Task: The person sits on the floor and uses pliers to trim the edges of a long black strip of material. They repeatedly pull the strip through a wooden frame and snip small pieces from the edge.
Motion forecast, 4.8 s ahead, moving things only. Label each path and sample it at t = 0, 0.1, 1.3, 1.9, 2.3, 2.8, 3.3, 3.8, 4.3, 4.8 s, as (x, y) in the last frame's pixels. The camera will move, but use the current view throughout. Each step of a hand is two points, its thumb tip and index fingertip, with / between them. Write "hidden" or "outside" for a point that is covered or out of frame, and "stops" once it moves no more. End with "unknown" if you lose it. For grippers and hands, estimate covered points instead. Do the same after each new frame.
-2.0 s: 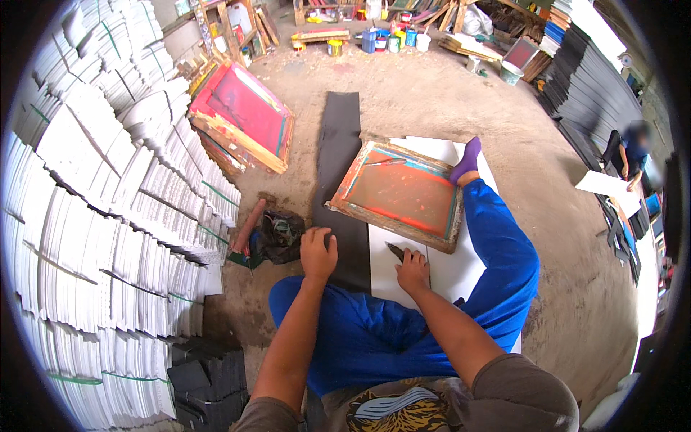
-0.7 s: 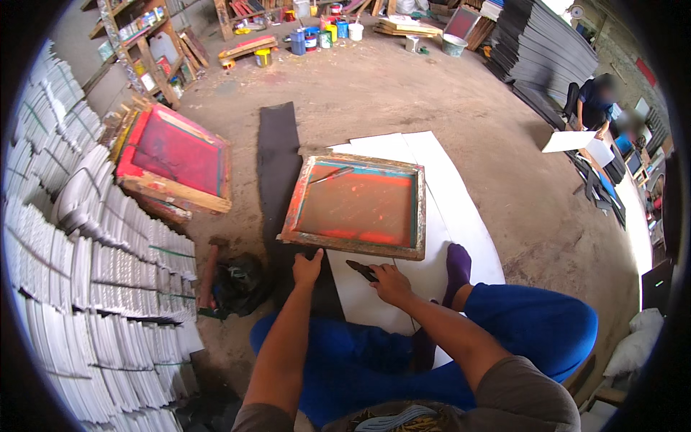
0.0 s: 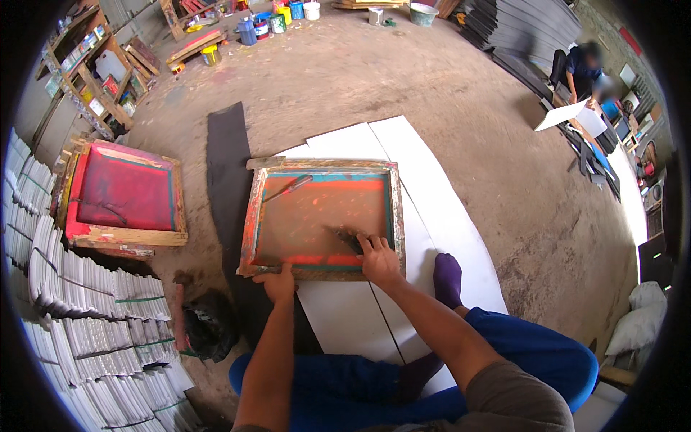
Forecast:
orange-stained wooden screen frame: (323, 219) (321, 221) (331, 257) (333, 262) (330, 260) (324, 258) (333, 262) (338, 262) stops
black-handled pliers: (351, 240) (349, 246) (356, 264) (356, 264) (347, 268) (329, 264) (320, 265) stops
left hand: (288, 262)/(252, 278) (282, 267)/(248, 280) (267, 290)/(240, 279) (286, 280)/(252, 267) (279, 270)/(254, 265) (266, 271)/(257, 264) (269, 274)/(257, 264) (277, 271)/(261, 259) (274, 272)/(261, 258) (289, 275)/(267, 258)
right hand: (361, 257)/(362, 236) (360, 263)/(361, 242) (406, 245)/(412, 229) (419, 245)/(425, 233) (373, 252)/(373, 239) (370, 252)/(374, 240) (412, 236)/(419, 222) (418, 242)/(427, 230) (419, 245)/(428, 233) (421, 252)/(431, 243)

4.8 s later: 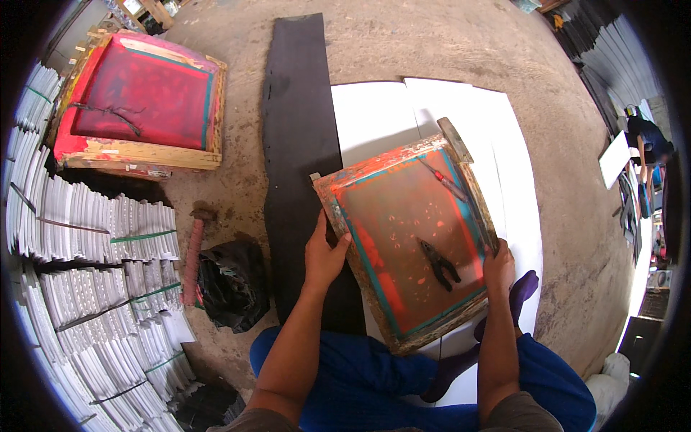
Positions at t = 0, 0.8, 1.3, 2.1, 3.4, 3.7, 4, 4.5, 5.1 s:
orange-stained wooden screen frame: (410, 240) (410, 240) (410, 240) (409, 240) (410, 238) (404, 229) (407, 224) (413, 218) (422, 221)
red-handled screwdriver: (445, 180) (445, 180) (445, 180) (453, 184) (486, 211) (474, 193) (458, 180) (446, 158) (366, 241)
left hand: (349, 236)/(324, 207) (348, 245)/(332, 207) (357, 242)/(335, 206) (361, 243)/(328, 207) (354, 233)/(330, 205) (336, 224)/(315, 212) (329, 220)/(301, 198) (324, 215)/(309, 223) (340, 230)/(322, 241)
right hand: (488, 247)/(499, 240) (488, 250)/(499, 242) (489, 250)/(500, 241) (460, 199)/(472, 182) (479, 222)/(490, 215) (475, 200)/(484, 191) (463, 186)/(470, 173) (448, 167)/(455, 149) (376, 250)/(379, 237)

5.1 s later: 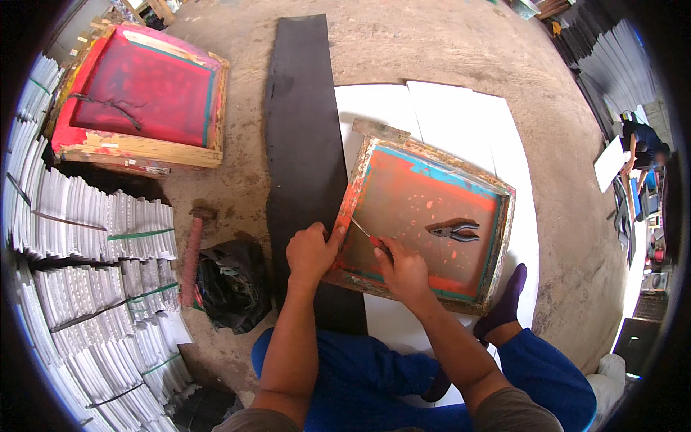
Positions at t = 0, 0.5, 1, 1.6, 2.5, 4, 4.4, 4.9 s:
red-handled screwdriver: (373, 240) (371, 251) (366, 243) (359, 238) (362, 241) (302, 282) stops
left hand: (342, 230)/(324, 241) (348, 242)/(327, 246) (353, 255)/(333, 246) (348, 246)/(335, 232) (352, 239)/(339, 220) (419, 256)/(409, 250) (320, 270)/(315, 266) (309, 242)/(306, 241)
right hand: (378, 251)/(382, 237) (372, 263)/(372, 242) (374, 261)/(370, 240) (367, 265)/(368, 241) (370, 253)/(367, 240) (428, 273)/(422, 258) (338, 239)/(337, 232) (327, 225)/(331, 224)

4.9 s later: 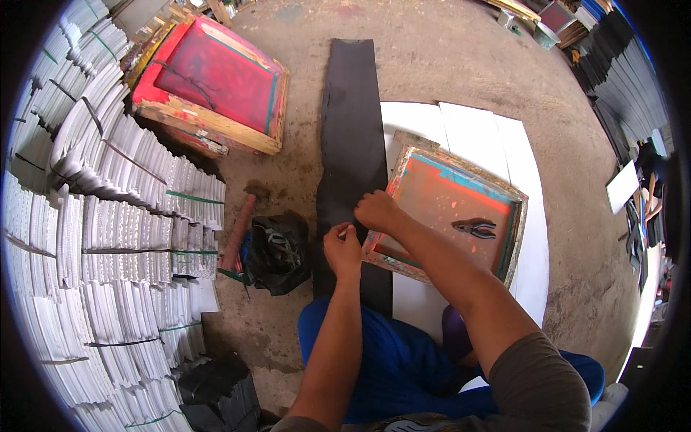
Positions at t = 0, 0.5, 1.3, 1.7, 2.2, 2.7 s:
left hand: (349, 226)/(346, 227) (351, 227)/(349, 225) (308, 229)/(305, 225) (260, 257)/(261, 246) (256, 256)/(266, 244) (403, 220)/(390, 216)
right hand: (365, 217)/(368, 216) (361, 221)/(365, 220) (325, 227)/(326, 223) (282, 260)/(285, 256) (273, 263)/(278, 261) (411, 214)/(411, 206)

